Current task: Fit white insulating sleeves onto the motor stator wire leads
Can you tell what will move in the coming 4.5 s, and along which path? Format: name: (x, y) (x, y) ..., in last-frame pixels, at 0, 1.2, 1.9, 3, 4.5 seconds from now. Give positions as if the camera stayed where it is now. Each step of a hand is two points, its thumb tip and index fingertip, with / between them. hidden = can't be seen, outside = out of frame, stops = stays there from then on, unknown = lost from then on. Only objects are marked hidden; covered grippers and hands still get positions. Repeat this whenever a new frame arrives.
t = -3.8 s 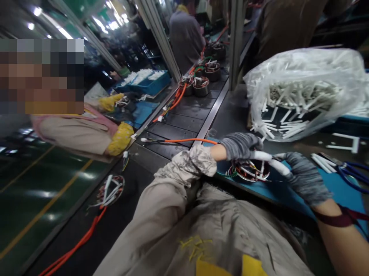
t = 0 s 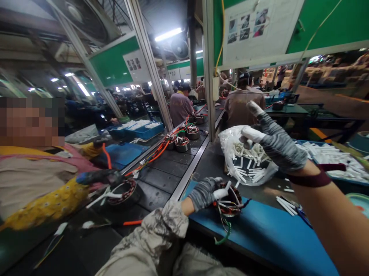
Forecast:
left hand: (229, 195)/(229, 187) (225, 217)/(234, 208) (227, 216)/(234, 210) (227, 215)/(233, 208) (227, 216)/(233, 205)
right hand: (244, 128)/(249, 106) (265, 210)/(261, 210) (252, 210)/(249, 205) (262, 211)/(267, 206) (256, 214)/(255, 210)

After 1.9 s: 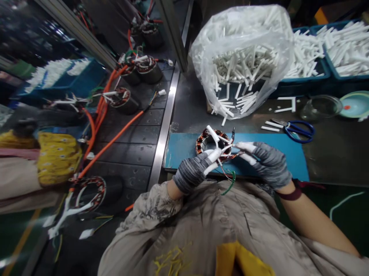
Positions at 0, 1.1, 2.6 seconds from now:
right hand: (241, 151)/(236, 146) (251, 148)/(256, 141) (245, 154)/(243, 150)

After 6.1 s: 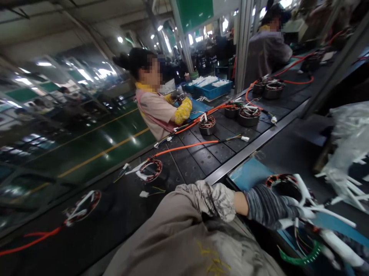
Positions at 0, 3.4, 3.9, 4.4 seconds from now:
copper-wound motor stator with orange cable: (287, 198) hidden (220, 174) (220, 174)
copper-wound motor stator with orange cable: hidden (237, 145) (314, 211) (303, 210)
left hand: (293, 220)/(301, 214) (266, 144)/(247, 148) (339, 211)/(349, 197) (307, 200)/(298, 192)

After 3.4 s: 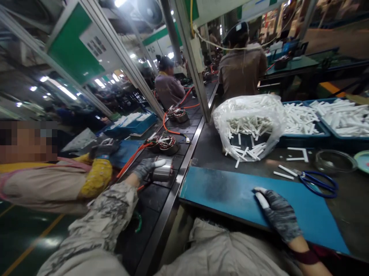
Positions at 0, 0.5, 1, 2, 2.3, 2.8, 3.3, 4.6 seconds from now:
copper-wound motor stator with orange cable: (161, 170) (223, 183) (222, 185) (219, 190) (222, 190) (223, 192) (221, 179) (217, 182)
left hand: (178, 157)/(173, 166) (227, 174)/(231, 162) (222, 176)/(220, 174) (216, 184)/(217, 181) (219, 184)/(215, 182) (227, 188)/(229, 181) (217, 189)/(219, 175) (220, 189)/(223, 183)
right hand: (257, 194)/(254, 189) (259, 193)/(256, 190) (227, 182)/(218, 172) (215, 186)/(219, 186) (226, 187)/(226, 185) (231, 189)/(235, 186) (236, 176)/(236, 169) (230, 184)/(227, 182)

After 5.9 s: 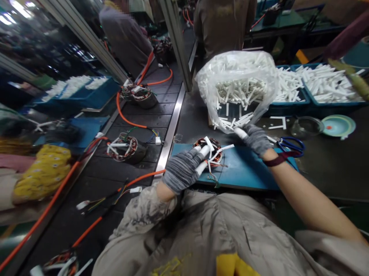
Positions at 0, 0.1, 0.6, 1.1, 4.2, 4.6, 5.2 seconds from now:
copper-wound motor stator with orange cable: (127, 149) (127, 149) (127, 149) (127, 149) hidden (222, 158) (225, 156)
white insulating sleeve: hidden (236, 128) (238, 162) (231, 165) hidden hidden hidden
left hand: (207, 162)/(211, 149) (206, 165)/(211, 153) (209, 165)/(214, 161) (204, 165)/(214, 160) unknown
right hand: (233, 130)/(232, 130) (233, 129)/(234, 128) (244, 159)/(239, 154) (236, 167)/(232, 162) (244, 166)/(238, 160) (243, 164)/(237, 161) (281, 159)/(269, 156)

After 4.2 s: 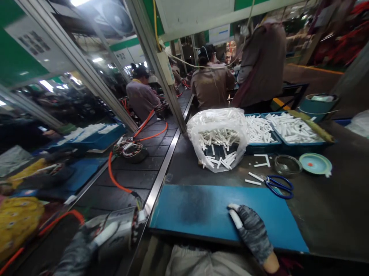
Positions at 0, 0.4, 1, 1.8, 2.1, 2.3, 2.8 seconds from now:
copper-wound motor stator with orange cable: hidden (199, 201) (202, 199) hidden hidden hidden (203, 195)
right hand: (234, 211)/(229, 204) (233, 210)/(228, 204) (267, 204)/(259, 199) (258, 208)/(252, 202) (297, 207)/(288, 200) (340, 200)/(338, 202) (279, 196)/(268, 192)

